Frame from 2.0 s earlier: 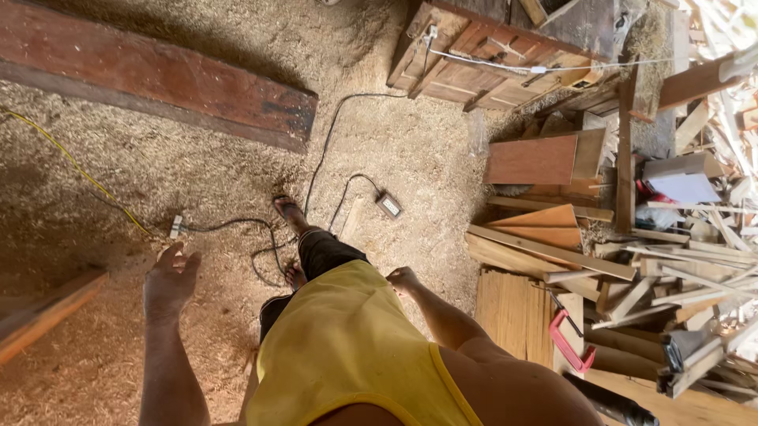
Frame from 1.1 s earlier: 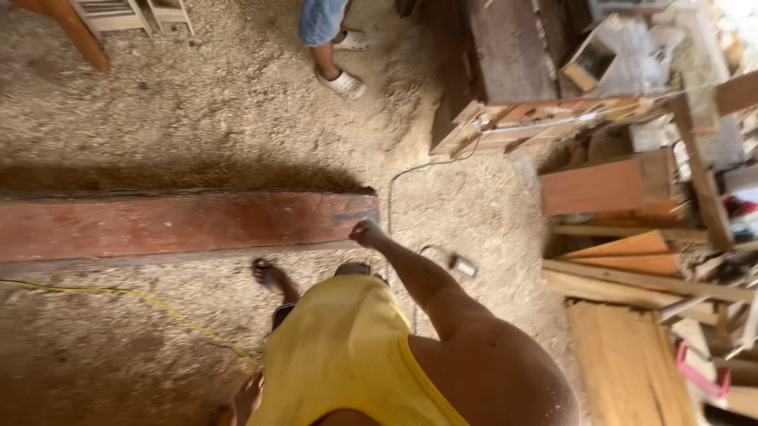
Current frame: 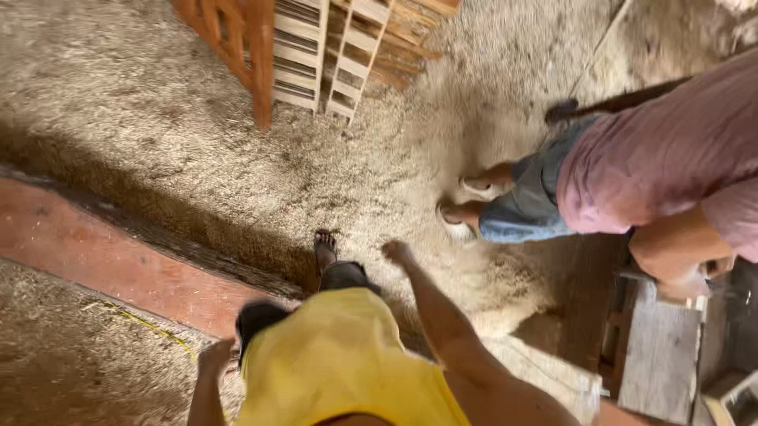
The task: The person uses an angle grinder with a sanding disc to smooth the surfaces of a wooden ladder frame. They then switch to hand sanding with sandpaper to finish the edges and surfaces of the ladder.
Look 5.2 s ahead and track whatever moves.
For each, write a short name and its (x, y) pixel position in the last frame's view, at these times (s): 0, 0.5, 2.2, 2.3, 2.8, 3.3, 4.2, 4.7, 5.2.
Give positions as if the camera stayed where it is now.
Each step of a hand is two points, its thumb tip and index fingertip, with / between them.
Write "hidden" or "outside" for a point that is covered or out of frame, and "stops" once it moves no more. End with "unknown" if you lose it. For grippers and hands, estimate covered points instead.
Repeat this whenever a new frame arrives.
pale wooden ladder frame: (359, 57) (359, 57) (431, 233) (450, 290) outside outside outside outside outside
left hand: (240, 329)/(237, 328) (298, 142)/(289, 139) (434, 194)/(422, 192) (461, 216)/(446, 219) (549, 396)/(530, 391) outside outside outside outside
right hand: (373, 232)/(370, 233) (417, 273)/(425, 265) (284, 314)/(281, 309) (334, 347)/(326, 340) outside outside outside outside outside

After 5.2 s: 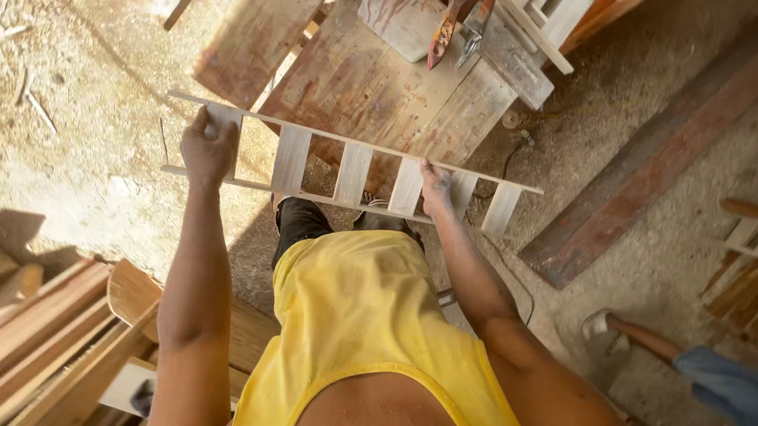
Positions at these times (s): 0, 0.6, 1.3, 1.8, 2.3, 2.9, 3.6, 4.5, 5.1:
pale wooden ladder frame: (361, 174) (326, 126) (332, 138) (311, 110) (335, 123) stops
green angle grinder with sanding disc: hidden outside outside (80, 117) (194, 134) (343, 156) (450, 272) (334, 175) (270, 83)
left hand: (231, 117)/(201, 99) (244, 28)/outside outside (132, 82)/(128, 68) unknown
right hand: (425, 154)/(421, 154) (379, 145)/(389, 148) (357, 153)/(385, 166) (338, 140)/(374, 152) (289, 206)/(299, 177) (299, 243)/(303, 224) (418, 287)/(441, 252) (305, 279)/(306, 249) (269, 177)/(295, 151)

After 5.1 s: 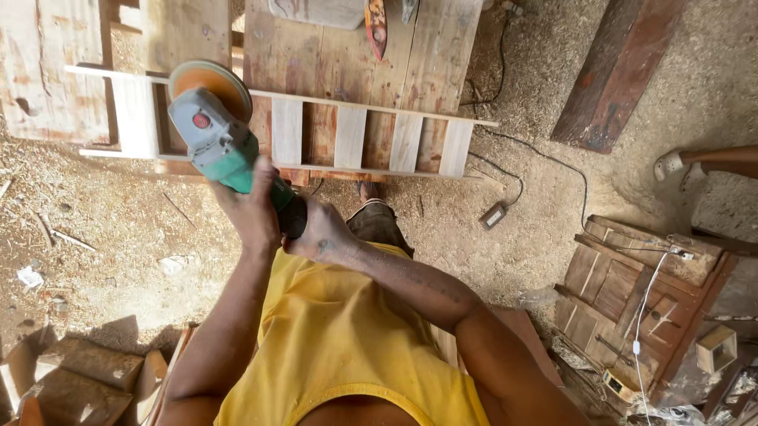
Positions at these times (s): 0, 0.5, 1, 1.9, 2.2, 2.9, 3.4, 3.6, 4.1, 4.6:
pale wooden ladder frame: (284, 130) (284, 130) (290, 134) (279, 133) (280, 134) (283, 135) (313, 137) (311, 136) (315, 126) (279, 119)
green angle grinder with sanding disc: (227, 156) (340, 171) (455, 144) (458, 142) (431, 142) (320, 139) (200, 132) (132, 127) (104, 160) (396, 187)
left hand: (245, 162)/(229, 147) (381, 175)/(338, 155) (446, 168)/(441, 130) (441, 166)/(440, 129) (427, 164)/(412, 130) (321, 168)/(299, 131) (222, 161)/(179, 132) (172, 152)/(115, 129) (149, 184)/(102, 160) (391, 210)/(380, 173)
right hand: (281, 234)/(290, 194) (361, 230)/(375, 209) (447, 191)/(464, 173) (435, 185)/(450, 176) (437, 181)/(452, 175) (441, 178)/(460, 173) (445, 177)/(462, 175) (445, 177)/(461, 172) (451, 165)/(460, 164) (474, 169)/(475, 161)

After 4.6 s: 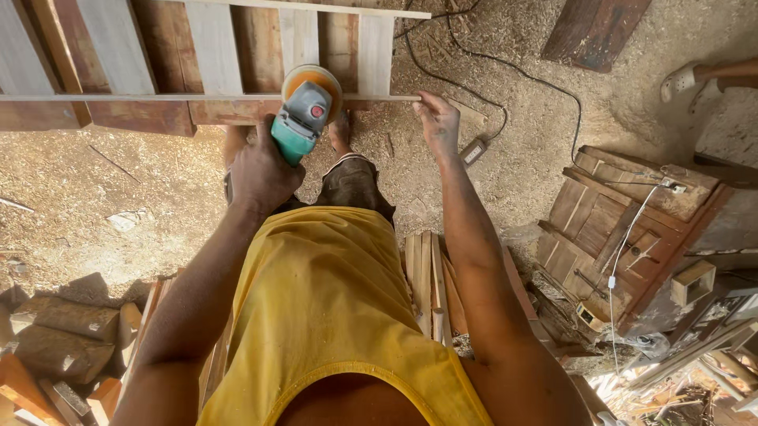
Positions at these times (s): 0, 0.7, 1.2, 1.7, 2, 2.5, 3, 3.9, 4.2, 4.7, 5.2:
pale wooden ladder frame: (160, 47) (165, 54) (160, 50) (171, 54) (237, 55) (240, 42) (265, 42) (266, 40) (263, 39) stops
green angle grinder with sanding disc: (296, 133) (370, 127) (282, 134) (247, 141) (311, 137) (160, 138) outside outside outside (27, 151) (124, 144)
left hand: (293, 163)/(270, 115) (360, 151)/(349, 107) (281, 163)/(259, 121) (252, 170)/(219, 131) (301, 160)/(274, 121) (172, 165)/(132, 132) (35, 163)/outside (32, 80)/outside (23, 91)/outside (68, 176)/outside (144, 170)/(90, 137)
right hand: (416, 102)/(418, 91) (412, 99)/(410, 92) (414, 102)/(414, 94) (357, 67)/(390, 62) (404, 69)/(434, 69) (413, 70)/(443, 70) (419, 66)/(441, 63) (405, 48)/(463, 44) stops

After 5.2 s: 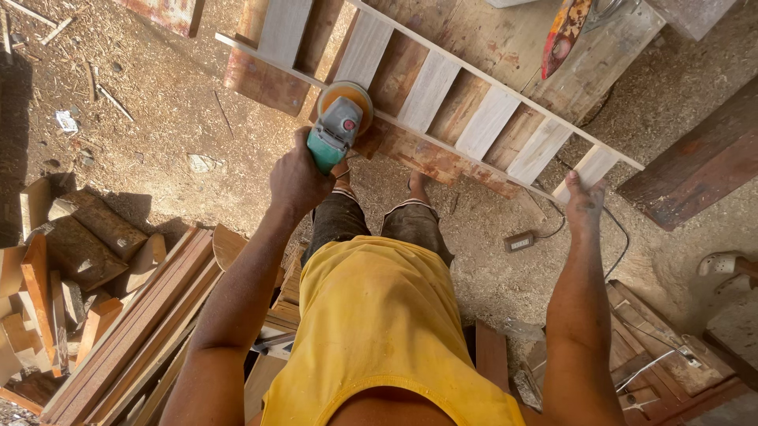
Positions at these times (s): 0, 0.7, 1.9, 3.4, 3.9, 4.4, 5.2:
pale wooden ladder frame: (441, 98) (439, 96) (439, 99) (435, 99) (435, 98) (425, 94) (394, 75)
green angle grinder with sanding disc: (328, 144) (322, 143) (275, 32) (365, 157) (240, 105) (318, 152) (443, 118)
left hand: (329, 170)/(308, 128) (318, 169)/(302, 126) (297, 68)/(256, 27) (365, 182)/(353, 143) (262, 136)/(228, 97) (319, 176)/(304, 135) (425, 148)/(425, 100)
right hand: (571, 171)/(609, 182) (574, 170)/(608, 184) (575, 166)/(609, 180) (571, 170)/(598, 176) (574, 169)/(601, 178) (563, 165)/(589, 173) (539, 168)/(559, 167)

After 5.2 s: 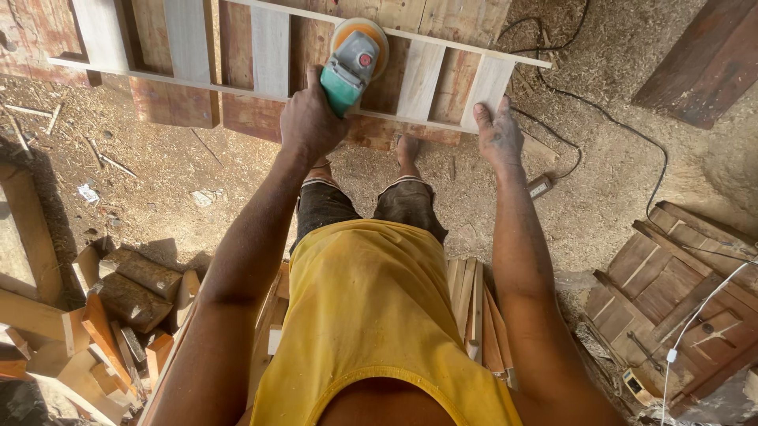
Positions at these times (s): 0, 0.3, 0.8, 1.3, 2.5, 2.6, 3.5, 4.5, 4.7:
green angle grinder with sanding disc: (342, 85) (306, 64) (311, 132) (399, 120) (392, 159) (408, 165) (426, 159) (441, 161) (377, 160)
left hand: (336, 121)/(316, 73) (318, 92)/(285, 56) (324, 151)/(301, 113) (386, 143)/(377, 103) (377, 180)/(378, 140) (391, 184)/(394, 140) (406, 176)/(414, 136) (418, 178)/(426, 138) (365, 183)/(360, 140)
right hand: (479, 105)/(510, 98) (477, 105)/(503, 98) (477, 100)/(497, 93) (478, 106)/(496, 100) (493, 138)/(494, 136) (489, 136)/(491, 133) (489, 137)/(490, 136) (527, 164)/(532, 159) (538, 168)/(543, 161)

